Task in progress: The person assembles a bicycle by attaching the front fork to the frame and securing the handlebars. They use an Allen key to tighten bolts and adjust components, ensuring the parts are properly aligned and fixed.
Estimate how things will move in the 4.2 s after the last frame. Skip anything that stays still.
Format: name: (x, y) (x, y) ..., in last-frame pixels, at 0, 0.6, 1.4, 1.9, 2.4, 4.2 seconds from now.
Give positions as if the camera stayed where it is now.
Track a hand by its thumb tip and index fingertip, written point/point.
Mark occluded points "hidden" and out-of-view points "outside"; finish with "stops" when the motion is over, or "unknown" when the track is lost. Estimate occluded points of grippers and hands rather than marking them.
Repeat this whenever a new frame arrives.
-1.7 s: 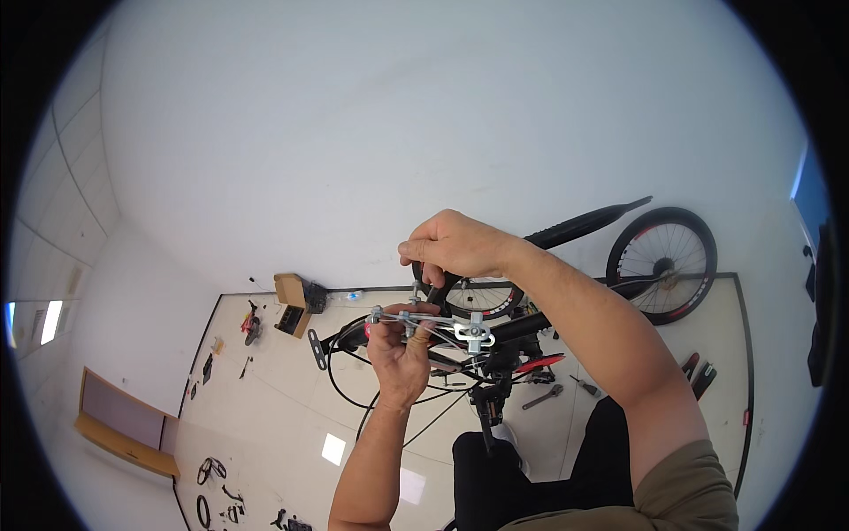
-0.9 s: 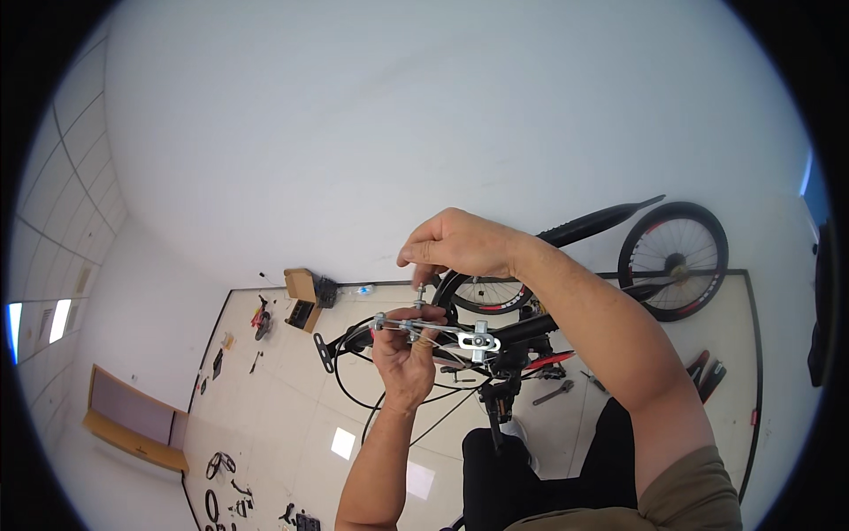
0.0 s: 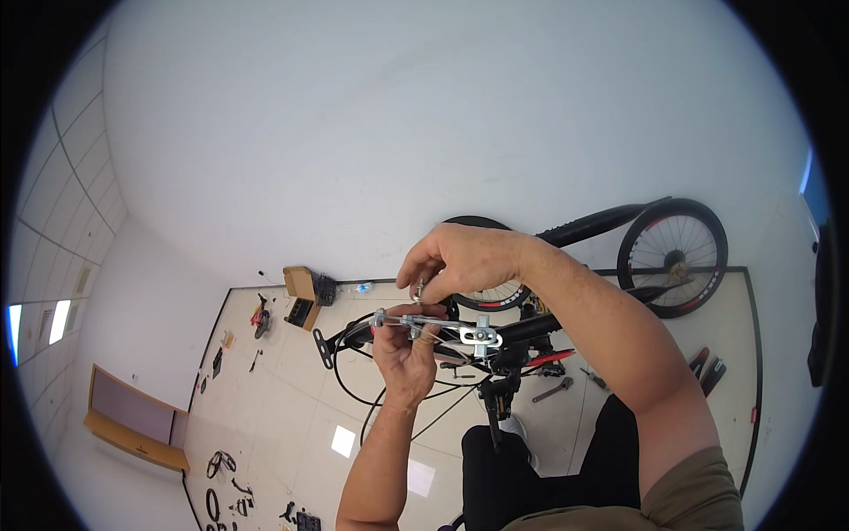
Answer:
silver brake caliper: (436, 327) (437, 325) (437, 334) (435, 336) (436, 334) (437, 309)
right hand: (431, 301)/(407, 285) (427, 274)/(410, 275) (426, 288)/(409, 281) (431, 305)/(411, 293) (424, 300)/(413, 292) (427, 282)/(423, 282)

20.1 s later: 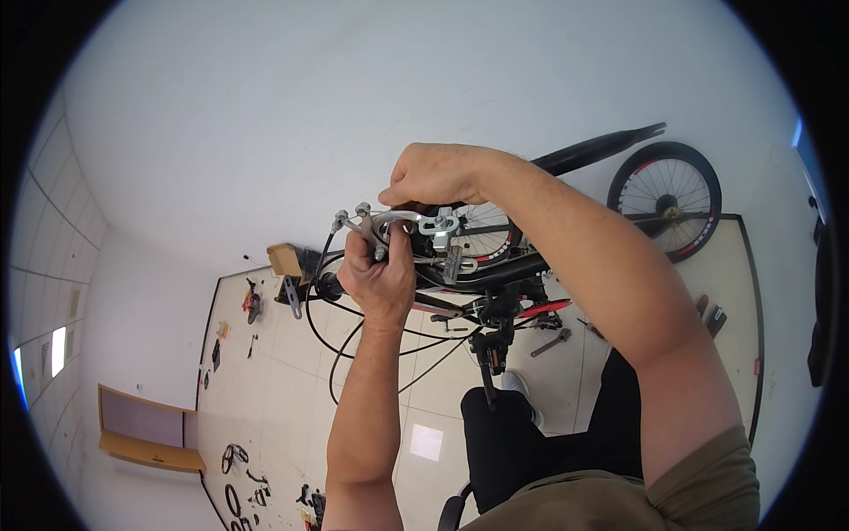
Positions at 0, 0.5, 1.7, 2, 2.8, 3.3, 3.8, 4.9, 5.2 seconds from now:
silver brake caliper: (399, 227) (401, 225) (449, 193) (458, 185) (455, 188) (455, 184) (437, 193) (420, 204) (423, 199)
left hand: (397, 223)/(384, 234) (397, 219)/(388, 230) (438, 203)/(423, 218) (446, 198)/(428, 217) (441, 198)/(426, 216) (443, 199)/(427, 216) (434, 209)/(415, 209) (405, 224)/(402, 214) (399, 229)/(402, 206)
right hand: (390, 208)/(403, 214) (393, 211)/(406, 214) (420, 181)/(433, 194) (425, 176)/(454, 191) (440, 182)/(448, 196) (443, 181)/(446, 195) (423, 193)/(426, 204) stops

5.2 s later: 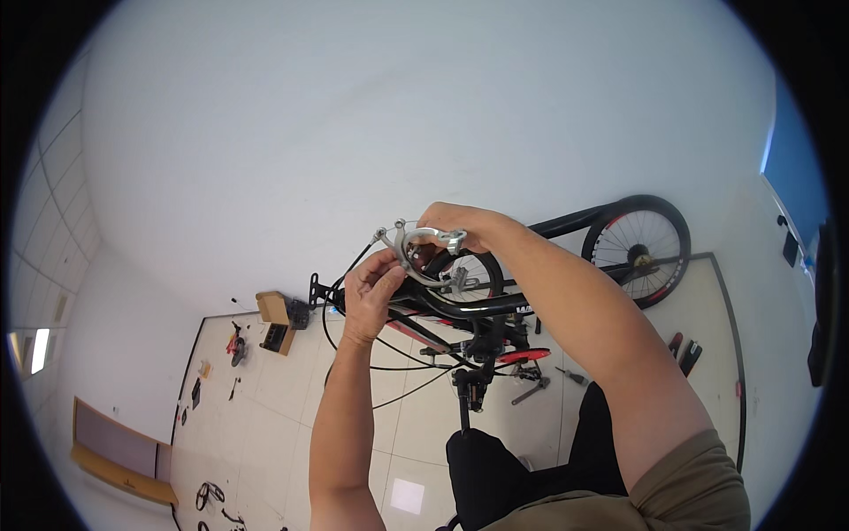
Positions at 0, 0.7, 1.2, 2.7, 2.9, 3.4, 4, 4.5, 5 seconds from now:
left hand: (398, 269)/(400, 252) (395, 261)/(397, 245) (382, 249)/(398, 239) (405, 259)/(404, 250) stops

